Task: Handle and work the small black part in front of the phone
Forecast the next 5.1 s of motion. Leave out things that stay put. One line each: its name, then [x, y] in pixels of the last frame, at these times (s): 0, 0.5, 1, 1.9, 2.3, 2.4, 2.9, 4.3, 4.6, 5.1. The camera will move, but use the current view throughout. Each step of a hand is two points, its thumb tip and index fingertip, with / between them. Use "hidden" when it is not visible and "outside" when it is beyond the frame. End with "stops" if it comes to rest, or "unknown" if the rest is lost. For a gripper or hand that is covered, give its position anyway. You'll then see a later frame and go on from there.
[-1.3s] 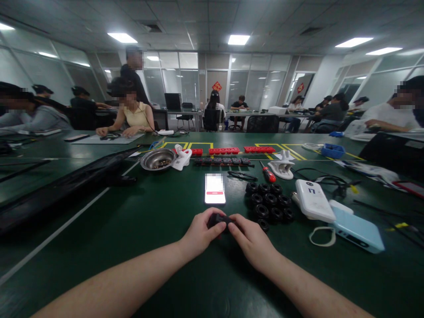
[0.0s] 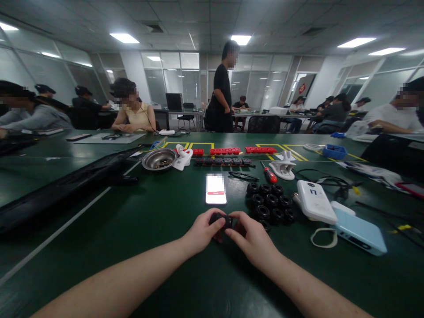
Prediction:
right hand: [228, 230]/[228, 223] [229, 226]/[229, 226] [229, 225]/[230, 233] [229, 230]/[228, 217] [228, 232]/[227, 222] [227, 233]/[227, 220] [227, 231]/[228, 224] [228, 227]/[230, 231] [228, 230]/[227, 223] [227, 229]/[228, 226]

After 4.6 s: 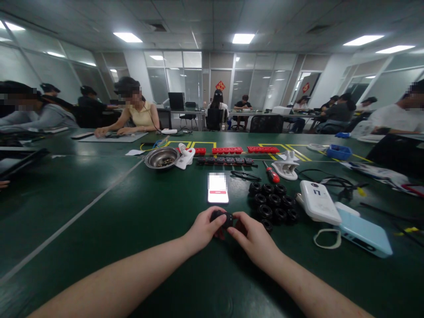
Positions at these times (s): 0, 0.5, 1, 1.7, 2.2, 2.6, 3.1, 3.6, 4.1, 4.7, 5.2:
right hand: [230, 229]/[230, 222] [229, 228]/[230, 225] [229, 227]/[231, 227] [228, 232]/[229, 220] [229, 230]/[230, 221] [230, 226]/[230, 231] [229, 227]/[230, 228] [229, 227]/[231, 230] stops

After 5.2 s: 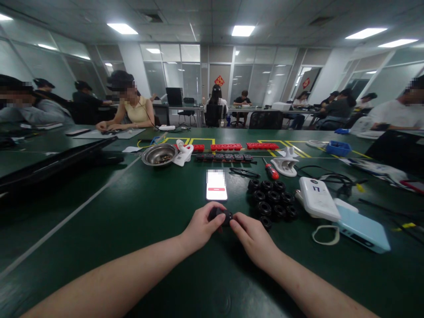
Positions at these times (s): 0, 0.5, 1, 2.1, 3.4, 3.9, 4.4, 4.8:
right hand: [231, 220]/[231, 229] [231, 219]/[230, 225] [229, 224]/[228, 220] [230, 223]/[229, 216] [229, 222]/[228, 224] [228, 224]/[230, 229] [231, 220]/[231, 229] [230, 221]/[229, 221]

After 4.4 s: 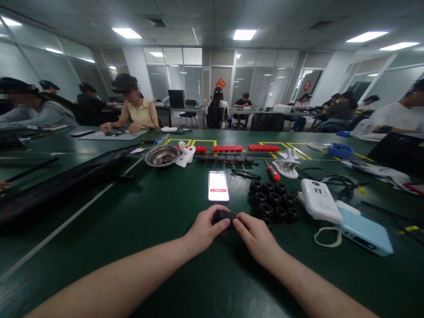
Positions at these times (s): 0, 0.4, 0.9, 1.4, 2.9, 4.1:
small black toy car assembly: [223, 218] [223, 217] [222, 217] [222, 218] [221, 218] [229, 229]
left hand: [229, 219]/[229, 212] [229, 217]/[229, 212] [227, 214]/[227, 211] [228, 216]/[228, 213] [228, 218]/[228, 213] [237, 249]/[239, 225]
right hand: [234, 220]/[234, 229] [232, 222]/[231, 222] [231, 223]/[230, 221] [231, 223]/[230, 224] [231, 224]/[232, 230] [234, 230]/[227, 216]

